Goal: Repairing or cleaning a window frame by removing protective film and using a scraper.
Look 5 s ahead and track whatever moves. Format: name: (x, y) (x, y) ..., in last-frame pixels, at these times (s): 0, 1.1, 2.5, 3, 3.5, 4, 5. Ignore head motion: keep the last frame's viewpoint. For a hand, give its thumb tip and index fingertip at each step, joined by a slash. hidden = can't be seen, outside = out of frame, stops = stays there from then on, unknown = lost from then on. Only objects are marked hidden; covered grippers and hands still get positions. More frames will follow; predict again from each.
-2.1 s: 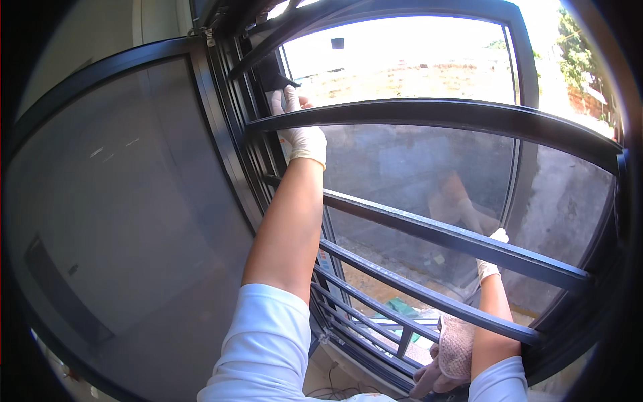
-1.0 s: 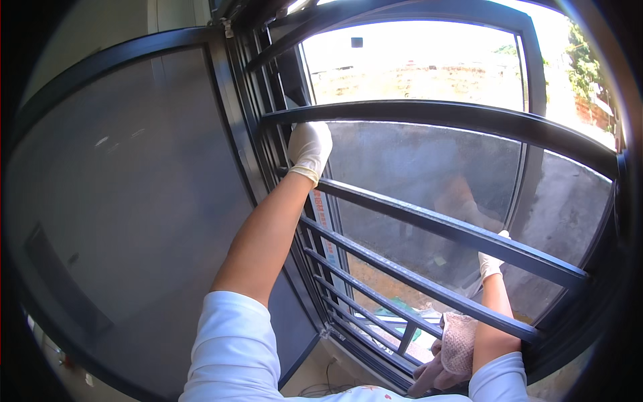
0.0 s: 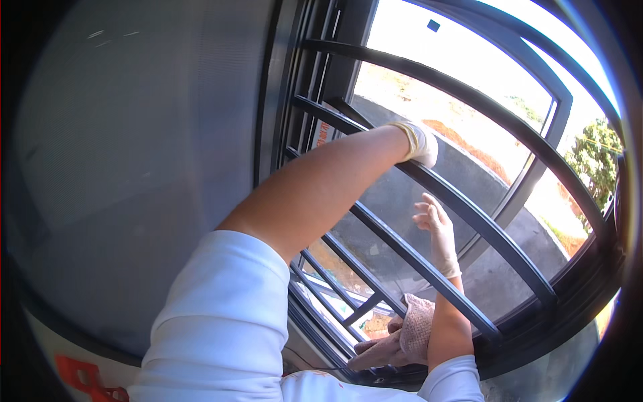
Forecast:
long black protective film strip: (352, 114) (385, 164) (374, 256) (380, 271) (377, 273) (352, 257) (337, 293)
left hand: (416, 160)/(411, 158) (449, 148)/(442, 137) (319, 245)/(326, 251) (301, 239)/(309, 242) (308, 211)/(313, 212) (299, 273)/(304, 279) (295, 263)/(300, 266)
right hand: (429, 203)/(418, 197) (414, 171)/(398, 165) (450, 354)/(444, 361) (489, 364)/(483, 373) (486, 362)/(476, 365) (418, 356)/(441, 300) (418, 295)/(431, 284)

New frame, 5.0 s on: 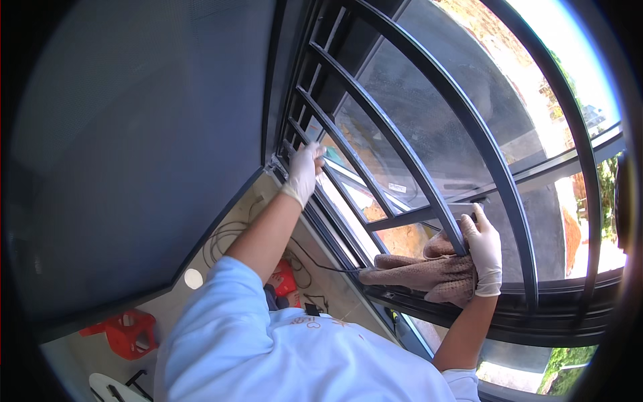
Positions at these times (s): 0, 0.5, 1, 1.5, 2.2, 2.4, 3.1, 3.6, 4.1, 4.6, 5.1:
long black protective film strip: (364, 187) (349, 183) (347, 218) (367, 230) (353, 212) (354, 228) (335, 182) (323, 208) (327, 210) (347, 223) (348, 200)
left hand: (317, 143)/(322, 146) (318, 110)/(317, 124) (318, 166)/(317, 176) (349, 190)/(347, 197) (298, 158)/(301, 154) (316, 163)/(315, 159) (289, 228)/(290, 234) (211, 241)/(213, 248) (253, 232)/(252, 236) (327, 222)/(328, 208) (348, 224)/(346, 210)
right hand: (465, 218)/(476, 209) (459, 217)/(464, 211) (460, 217)/(459, 211) (461, 217)/(469, 202) (468, 216)/(464, 208) (471, 221)/(471, 211) (474, 213)/(484, 191) (487, 216)/(492, 198) (397, 329)/(405, 296) (376, 289)/(378, 269) (355, 296)/(357, 280)

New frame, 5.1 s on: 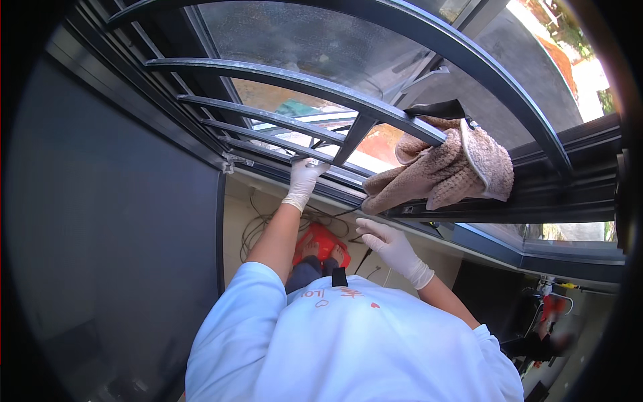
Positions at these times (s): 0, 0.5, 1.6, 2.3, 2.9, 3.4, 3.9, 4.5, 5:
long black protective film strip: (316, 146) (320, 149) (266, 208) (383, 232) (396, 246) (423, 277) (425, 306) (378, 256) (378, 256)
left hand: (331, 168)/(322, 155) (317, 152)/(315, 153) (247, 258)/(246, 260) (380, 249)/(381, 250) (398, 268)/(393, 267) (353, 244)/(336, 228) (327, 237)/(317, 226) (332, 231)/(322, 225) (283, 155)/(283, 156)
right hand: (368, 238)/(363, 220) (385, 264)/(383, 250) (367, 266)/(363, 255) (382, 259)/(387, 243) (397, 266)/(401, 258) (435, 294)/(438, 290) (417, 336)/(424, 332) (454, 279)/(457, 272) (467, 149)/(476, 115)

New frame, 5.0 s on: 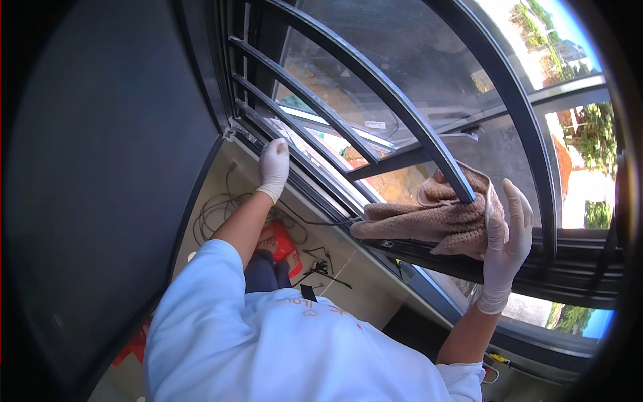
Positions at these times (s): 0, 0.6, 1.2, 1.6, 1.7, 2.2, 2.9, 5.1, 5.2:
short black protective film strip: hidden hidden hidden hidden hidden (261, 119) (255, 120) (348, 178) (348, 181)
left hand: (286, 144)/(284, 145) (310, 135)/(305, 125) (275, 130)/(267, 127) (284, 120)/(279, 120) (284, 119)/(279, 120) (282, 122)/(275, 120) (285, 122)/(280, 121) (342, 221)/(339, 221) (341, 225)/(338, 225)
right hand: (490, 214)/(504, 189) (496, 196)/(493, 177) (515, 208)/(516, 200) (509, 208)/(513, 200) (508, 209)/(512, 201) (505, 207)/(510, 200) (504, 204)/(508, 196) (493, 198)/(500, 182) (490, 197)/(497, 180)

